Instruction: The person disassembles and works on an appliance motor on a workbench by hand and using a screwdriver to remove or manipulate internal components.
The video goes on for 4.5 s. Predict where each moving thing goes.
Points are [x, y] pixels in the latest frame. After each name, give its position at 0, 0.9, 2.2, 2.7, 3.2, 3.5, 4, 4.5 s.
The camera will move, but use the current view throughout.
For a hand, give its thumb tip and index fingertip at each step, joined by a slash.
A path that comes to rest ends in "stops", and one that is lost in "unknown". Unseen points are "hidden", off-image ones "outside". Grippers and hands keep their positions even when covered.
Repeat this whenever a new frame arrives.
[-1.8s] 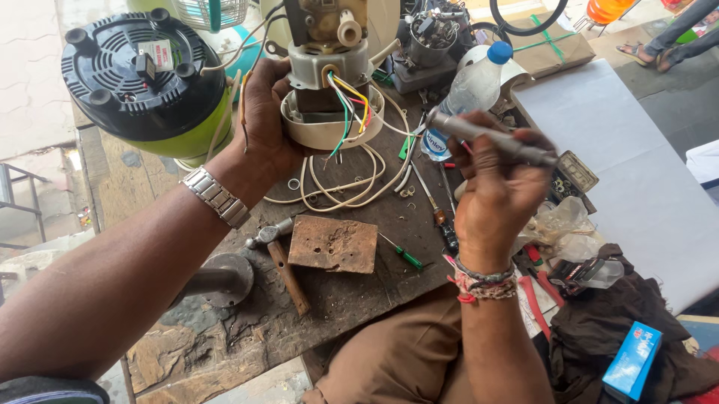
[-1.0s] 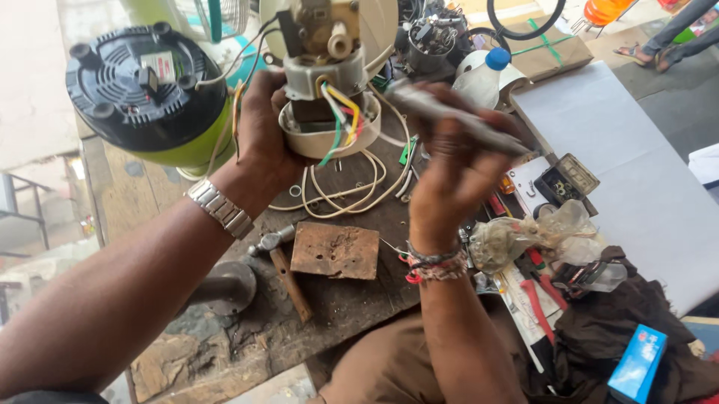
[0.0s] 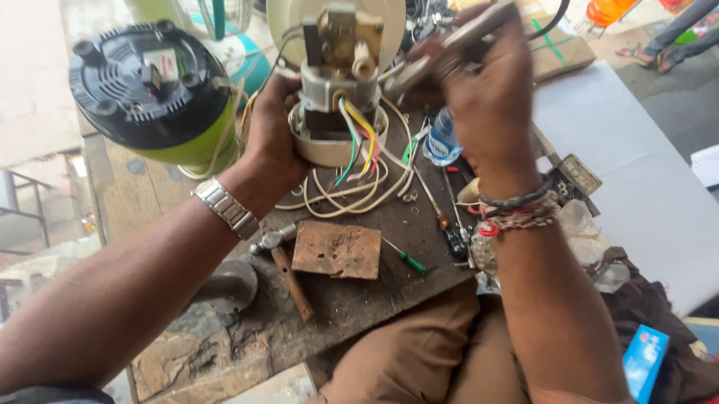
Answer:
cream table fan with exposed motor: [339, 90] [360, 90] [358, 87] [357, 88] [355, 85] stops
steel punch rod: [449, 49] hidden hidden hidden hidden hidden [416, 235] [416, 235]
left hand: [298, 69]/[334, 75] [311, 81]/[343, 88] [307, 73]/[343, 82] [308, 74]/[344, 81] [304, 79]/[337, 81] [303, 73]/[341, 81] [306, 75]/[337, 82] [305, 72]/[342, 78]
right hand: [435, 39]/[457, 22] [370, 188]/[367, 178] [348, 162]/[344, 162] [342, 166]/[349, 153] [347, 162]/[349, 156] [349, 157]/[349, 155] [361, 168]/[364, 158] [352, 170]/[350, 164]

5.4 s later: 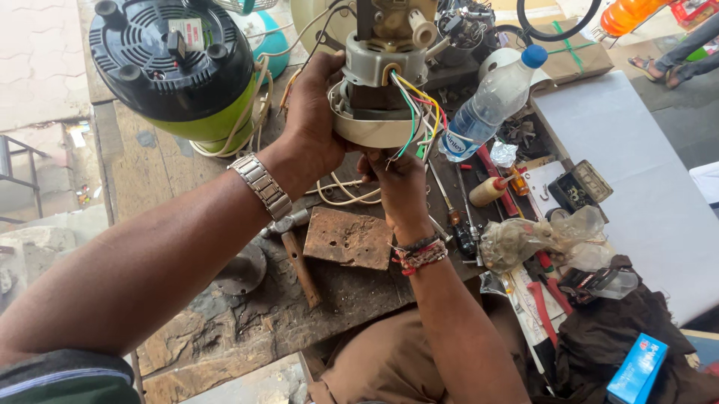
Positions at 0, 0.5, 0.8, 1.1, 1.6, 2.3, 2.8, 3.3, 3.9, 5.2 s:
cream table fan with exposed motor: [383, 67] [382, 67] [385, 74] [383, 69] [381, 69] [384, 69] [388, 81] [391, 80] [395, 141] [372, 198]
left hand: [335, 56]/[367, 65] [334, 58]/[365, 68] [339, 58]/[368, 67] [336, 57]/[368, 68] [333, 57]/[366, 68] [338, 56]/[371, 66] [346, 63]/[372, 73] [346, 65]/[377, 79] [361, 99]/[370, 124] [392, 218]/[397, 181]
right hand: [370, 150]/[363, 156] [372, 146]/[366, 152] [369, 153]/[362, 158] [371, 147]/[366, 152] [371, 147]/[365, 151] [372, 147]/[366, 151] [368, 157]/[362, 159] [370, 154]/[365, 154] [432, 166]/[424, 157] [396, 223]/[397, 214]

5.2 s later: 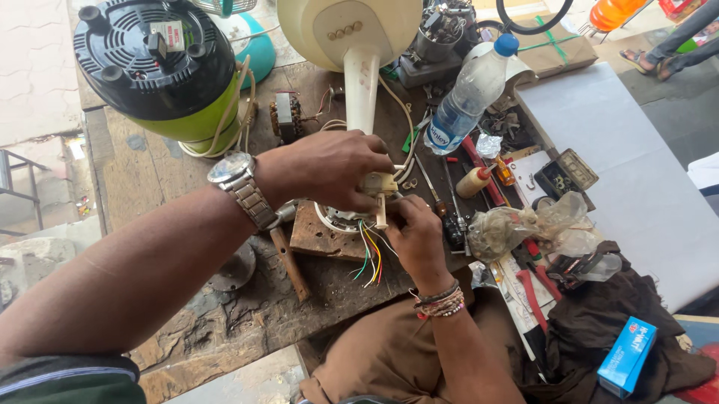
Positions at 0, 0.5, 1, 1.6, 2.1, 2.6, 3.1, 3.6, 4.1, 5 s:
left hand: [380, 211]/[385, 175] [351, 202]/[370, 168] [351, 203]/[370, 170] [348, 203]/[370, 169] [352, 205]/[370, 172] [359, 204]/[365, 174] [378, 224]/[382, 210] [345, 225]/[378, 210] [347, 216]/[381, 210] [351, 215]/[382, 196]
right hand: [387, 218]/[387, 209] [385, 209]/[388, 196] [387, 200]/[388, 193] [387, 201]/[387, 193] [388, 198]/[393, 192] [393, 221]/[389, 214] [387, 215]/[378, 218] [373, 223]/[374, 220] [374, 215]/[369, 220] [375, 216]/[372, 220]

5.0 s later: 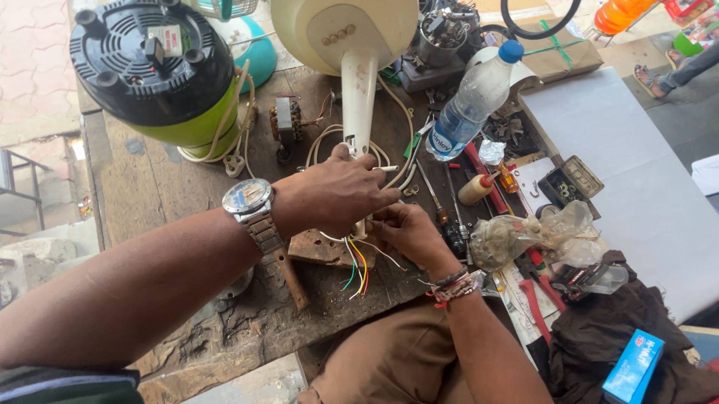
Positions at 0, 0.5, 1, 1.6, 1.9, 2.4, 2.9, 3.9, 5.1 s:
small green-handled screwdriver: [406, 253] [406, 253] [406, 253] [406, 253] [400, 246] [402, 245] [391, 242] stops
left hand: [350, 221]/[382, 202] [350, 222]/[375, 216] [348, 226]/[369, 222] [359, 221]/[381, 226] [355, 215]/[371, 219] [362, 251]/[380, 219] [360, 251]/[375, 217] [350, 228]/[359, 212] [353, 217]/[357, 210]
right hand: [375, 222]/[373, 225] [402, 185]/[397, 193] [433, 134]/[408, 182] [408, 158]/[391, 192] [405, 256]/[408, 240] [408, 258]/[408, 239] [396, 258]/[397, 237] stops

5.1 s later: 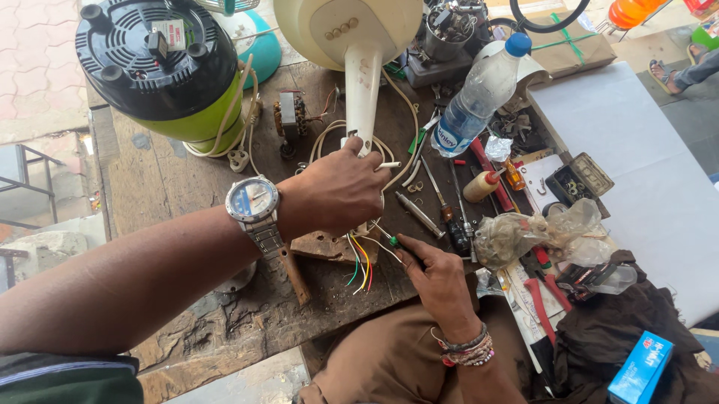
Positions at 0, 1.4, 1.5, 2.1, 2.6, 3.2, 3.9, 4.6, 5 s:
left hand: [355, 214]/[359, 207] [349, 221]/[372, 219] [351, 220]/[363, 217] [354, 219]/[359, 222] [357, 215]/[373, 220] [358, 213]/[377, 217] [358, 207]/[373, 182] [349, 205]/[364, 179] [346, 205]/[360, 181]
right hand: [398, 254]/[401, 234] [397, 253]/[400, 234] [397, 253]/[400, 234] [396, 252]/[400, 235] [397, 252]/[401, 234] [397, 251]/[401, 234] [405, 255]/[406, 240] [400, 232]/[406, 221] [385, 211]/[384, 202]

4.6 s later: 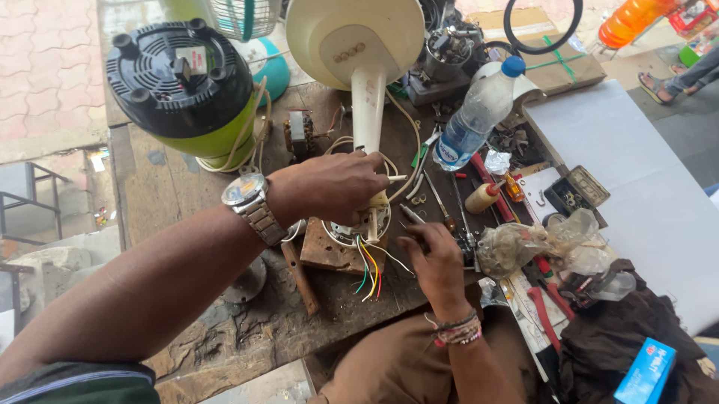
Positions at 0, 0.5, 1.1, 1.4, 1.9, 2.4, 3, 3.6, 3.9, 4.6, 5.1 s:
right hand: [405, 244]/[411, 232] [391, 223]/[390, 214] [381, 228]/[382, 217] [390, 223]/[386, 214] [378, 237]/[384, 227] [375, 231]/[380, 226] [377, 227]/[379, 216] [377, 231]/[380, 218] [377, 230]/[380, 221] [372, 233]/[377, 224] [386, 226]/[385, 219]

